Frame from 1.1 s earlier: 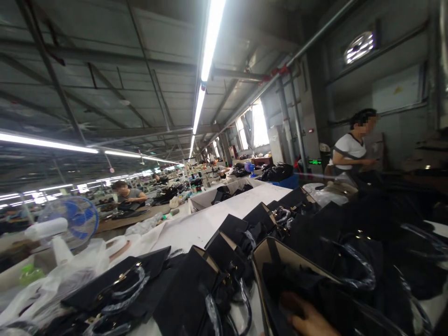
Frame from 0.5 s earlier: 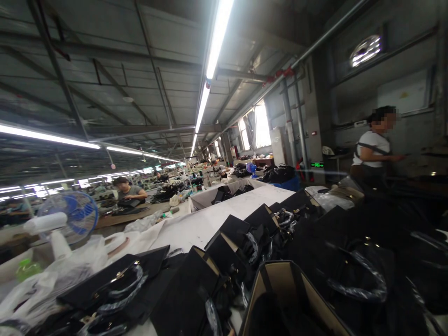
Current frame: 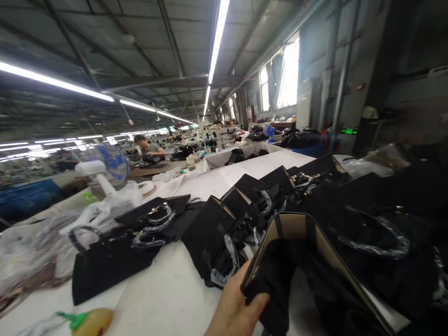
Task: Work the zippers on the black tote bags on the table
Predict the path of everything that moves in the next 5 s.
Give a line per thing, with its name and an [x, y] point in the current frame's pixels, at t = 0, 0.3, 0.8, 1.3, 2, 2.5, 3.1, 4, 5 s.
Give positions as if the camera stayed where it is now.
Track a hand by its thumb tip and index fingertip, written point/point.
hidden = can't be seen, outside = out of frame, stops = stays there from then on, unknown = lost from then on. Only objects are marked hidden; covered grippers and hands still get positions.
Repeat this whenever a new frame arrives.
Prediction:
black tote bag with tan inner rim: [308, 285] [298, 294] [299, 307] [299, 308] [298, 304] [296, 306] [298, 303] [299, 304] [300, 290]
left hand: [269, 298]/[270, 262] [259, 300]/[263, 273] [248, 279]/[248, 271] [246, 272]/[248, 271] [245, 270]/[247, 272] [243, 265]/[245, 269] [251, 259]/[251, 258] [260, 246]/[257, 251] [273, 244]/[277, 243]

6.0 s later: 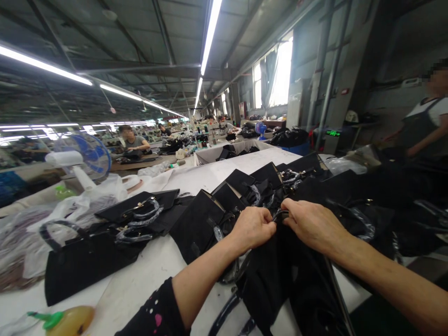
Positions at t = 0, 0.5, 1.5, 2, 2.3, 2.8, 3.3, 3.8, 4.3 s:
black tote bag with tan inner rim: [288, 278] [291, 277] [298, 275] [314, 278] [312, 263] [306, 253] [304, 248] [303, 245] [304, 242]
left hand: [272, 225]/[271, 230] [273, 227]/[271, 229] [255, 215]/[253, 221] [304, 252]/[317, 241] [307, 224]/[302, 224] [297, 201]/[294, 204] [293, 197]/[290, 201] [292, 194]/[289, 197] [292, 199]/[292, 202]
right hand: [290, 219]/[287, 213] [290, 213]/[288, 211] [335, 227]/[328, 218] [357, 275]/[354, 250] [347, 248]/[347, 238] [338, 224]/[336, 221] [329, 214]/[328, 216] [316, 205]/[316, 206] [328, 213]/[327, 197]

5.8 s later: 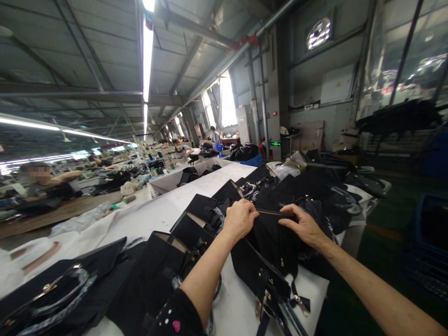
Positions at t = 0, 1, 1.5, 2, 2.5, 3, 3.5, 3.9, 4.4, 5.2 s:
black tote bag with tan inner rim: [267, 259] [266, 259] [263, 258] [262, 255] [261, 254] [262, 255] [262, 252] [262, 252] [261, 253] [258, 260]
left hand: [257, 213]/[256, 216] [256, 211]/[254, 216] [254, 211]/[252, 214] [253, 212]/[250, 214] [243, 210]/[243, 214] [243, 208]/[242, 212] [235, 219]/[238, 212] [238, 215]/[234, 218] [235, 211]/[234, 216] [226, 236]/[228, 224]
right hand: [280, 219]/[281, 214] [278, 215]/[279, 217] [270, 211]/[273, 216] [260, 210]/[263, 213] [263, 210]/[266, 215] [262, 209]/[268, 215] [252, 209]/[255, 213] [252, 209]/[255, 214] [251, 210]/[256, 215] [247, 215]/[245, 219]

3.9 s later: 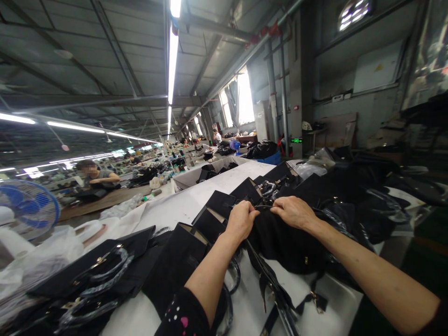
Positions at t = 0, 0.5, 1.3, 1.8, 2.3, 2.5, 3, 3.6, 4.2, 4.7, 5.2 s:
black tote bag with tan inner rim: [283, 252] [282, 253] [279, 260] [279, 260] [277, 258] [281, 256] [272, 258] [269, 256] stops
left hand: [258, 212]/[254, 216] [255, 209]/[253, 214] [245, 232]/[247, 221] [249, 226]/[247, 222] [243, 230]/[248, 221] [247, 232]/[249, 210] [241, 230]/[246, 218] [239, 229]/[244, 219] [245, 220]/[246, 221] [239, 226]/[246, 221] [239, 226]/[239, 229]
right hand: [273, 208]/[275, 213] [271, 209]/[276, 214] [267, 214]/[264, 217] [266, 213]/[263, 215] [267, 213]/[265, 215] [270, 212]/[267, 212] [255, 216]/[248, 216] [254, 212]/[255, 216] [253, 210]/[256, 215] [251, 212]/[256, 216] [250, 215]/[255, 217]

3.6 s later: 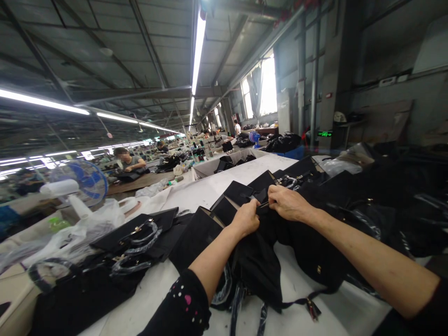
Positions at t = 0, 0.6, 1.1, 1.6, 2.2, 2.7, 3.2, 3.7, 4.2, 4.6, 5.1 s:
left hand: [256, 217]/[262, 209] [263, 210]/[263, 211] [257, 215]/[263, 211] [257, 215]/[256, 217] [258, 211]/[260, 213] [267, 207]/[266, 209] stops
right hand: [273, 204]/[273, 207] [272, 201]/[275, 206] [270, 203]/[275, 207] [269, 206]/[273, 208] [268, 205]/[273, 207] [282, 194]/[279, 192] [281, 202]/[279, 196] [278, 204]/[276, 199] [276, 205]/[275, 204] stops

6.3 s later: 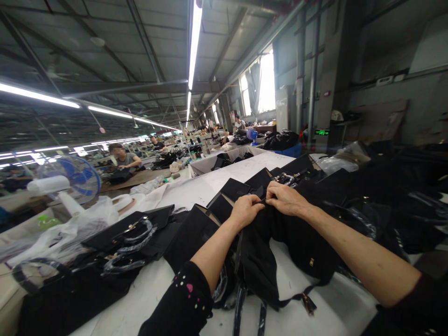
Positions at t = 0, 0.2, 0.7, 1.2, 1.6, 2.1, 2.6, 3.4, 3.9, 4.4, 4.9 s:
black tote bag with tan inner rim: [281, 243] [281, 243] [280, 243] [281, 242] [280, 242] [279, 243] [279, 242] [282, 241] [282, 241] [288, 252] [286, 255]
right hand: [269, 200]/[270, 202] [268, 200]/[269, 201] [267, 200]/[264, 202] [268, 200]/[268, 204] [265, 200]/[268, 203] [265, 200]/[268, 202] [266, 200]/[270, 202] [277, 197]/[271, 193] [275, 197]/[268, 192] [272, 233]/[272, 225] [265, 226]/[265, 231]

